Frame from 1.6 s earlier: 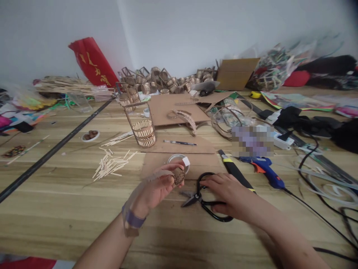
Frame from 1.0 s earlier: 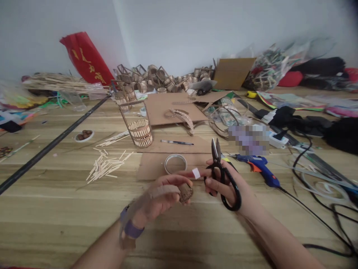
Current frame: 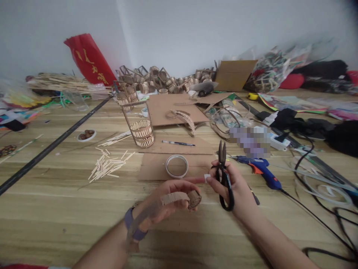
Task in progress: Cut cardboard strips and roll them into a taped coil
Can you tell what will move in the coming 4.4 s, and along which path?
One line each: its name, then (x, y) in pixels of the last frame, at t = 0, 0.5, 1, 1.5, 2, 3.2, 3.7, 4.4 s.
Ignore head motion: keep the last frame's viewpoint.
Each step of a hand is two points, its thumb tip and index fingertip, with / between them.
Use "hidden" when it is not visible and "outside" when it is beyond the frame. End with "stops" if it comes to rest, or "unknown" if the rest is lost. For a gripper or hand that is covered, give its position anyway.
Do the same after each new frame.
coiled cardboard strip: (194, 199) (190, 196) (177, 183) (178, 185) (178, 185) (185, 188) (187, 190) (191, 199)
black scissors: (223, 174) (218, 174) (213, 190) (211, 189) (209, 189) hidden (200, 177) (200, 177)
small white piece of tape: (207, 178) (202, 179) (193, 165) (195, 166) (194, 169) (192, 173) (202, 193) hidden
left hand: (193, 205)/(202, 194) (189, 204)/(198, 190) (170, 185)/(183, 175) (172, 184)/(185, 175) (172, 184)/(184, 175) (186, 193)/(192, 180) (193, 200)/(196, 188) (194, 210)/(202, 199)
right hand: (205, 174)/(211, 166) (202, 178)/(211, 163) (223, 192)/(196, 191) (222, 184)/(196, 189) (196, 189)/(199, 185) (197, 169)/(197, 174) (205, 186)/(207, 194) (202, 198)/(202, 204)

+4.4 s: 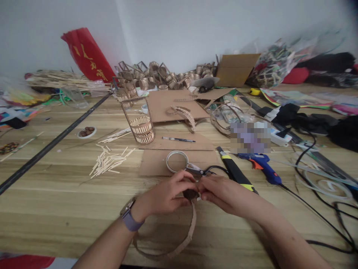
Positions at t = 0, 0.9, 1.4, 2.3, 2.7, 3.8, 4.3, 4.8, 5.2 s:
coiled cardboard strip: (191, 194) (188, 188) (187, 184) (188, 186) (188, 188) (190, 191) (191, 187) (189, 183) (187, 179)
small white piece of tape: hidden (195, 190) (196, 184) (194, 184) (195, 185) hidden (194, 181) (194, 179) (192, 176)
left hand: (193, 204)/(202, 194) (194, 199)/(200, 187) (194, 194)/(196, 181) (196, 195)/(196, 184) (195, 196)/(196, 186) (187, 195)/(196, 187) (195, 195)/(196, 182) (190, 187)/(194, 175) (187, 184)/(190, 172)
right hand: (202, 193)/(202, 199) (197, 192)/(199, 189) (197, 182)/(199, 179) (201, 182)/(200, 184) (198, 182)/(199, 181) (193, 183)/(195, 175) (199, 180)/(193, 182) (194, 182)/(189, 183) (198, 177)/(195, 181)

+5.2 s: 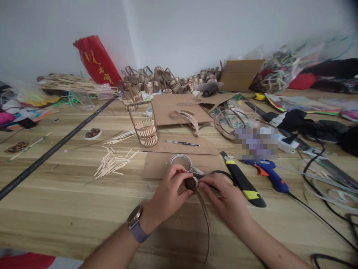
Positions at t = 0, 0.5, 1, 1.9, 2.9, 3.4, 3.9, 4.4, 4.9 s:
right hand: (202, 182)/(199, 185) (199, 183)/(198, 189) (199, 184)/(198, 190) (200, 186)/(201, 193) (201, 186)/(197, 189) (200, 187)/(199, 191) (200, 186)/(198, 189) (202, 187)/(201, 191) (200, 186)/(197, 188)

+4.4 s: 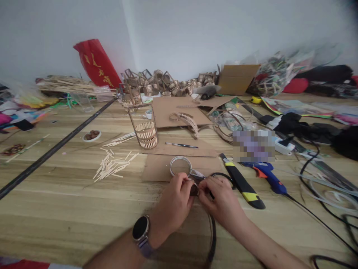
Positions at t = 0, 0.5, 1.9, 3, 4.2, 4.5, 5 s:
coiled cardboard strip: (194, 191) (192, 189) (195, 191) (194, 192) (193, 188) (188, 182) (186, 180)
small white piece of tape: (195, 185) (194, 183) hidden hidden (221, 169) stops
left hand: (187, 192)/(195, 186) (185, 191)/(193, 182) (189, 191)/(194, 186) (187, 195)/(196, 185) (195, 186)/(193, 187) (191, 180)/(190, 184) (186, 176)/(188, 183)
right hand: (202, 189)/(201, 193) (201, 188)/(197, 191) (203, 192)/(202, 197) (237, 160)/(232, 159) (194, 195)/(202, 204) (192, 195)/(197, 191) (211, 197)/(204, 190)

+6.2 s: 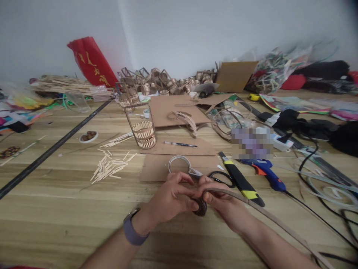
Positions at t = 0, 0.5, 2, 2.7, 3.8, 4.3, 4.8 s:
coiled cardboard strip: (200, 205) (195, 198) (195, 185) (197, 183) (194, 187) (195, 185) (194, 189)
left hand: (203, 209)/(204, 200) (198, 200)/(196, 197) (191, 186)/(193, 183) (193, 186)/(192, 176) (189, 188)/(194, 183) (186, 183)/(190, 181) (189, 190)/(194, 187)
right hand: (203, 193)/(196, 199) (193, 190)/(198, 192) (201, 185)/(199, 192) (204, 185)/(201, 188) (202, 190)/(191, 184) (199, 188)/(196, 187) (202, 192)/(190, 188)

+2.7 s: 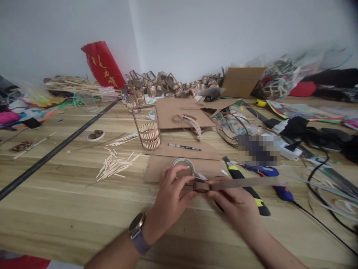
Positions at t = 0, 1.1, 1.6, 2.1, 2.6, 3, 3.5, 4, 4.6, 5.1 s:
left hand: (197, 189)/(196, 179) (193, 191)/(197, 186) (190, 185)/(194, 184) (192, 193)/(198, 190) (193, 187)/(195, 185) (188, 188)/(192, 187) (195, 187)/(196, 183) (188, 187)/(191, 186) (190, 185)/(193, 184) (190, 189)/(196, 186)
right hand: (208, 189)/(205, 192) (205, 194)/(195, 187) (203, 191)/(200, 191) (206, 196)/(194, 192) (201, 191)/(203, 198) (203, 194)/(195, 191) (203, 191)/(203, 195) (203, 192)/(195, 189) (203, 190)/(200, 190) (203, 192)/(194, 190)

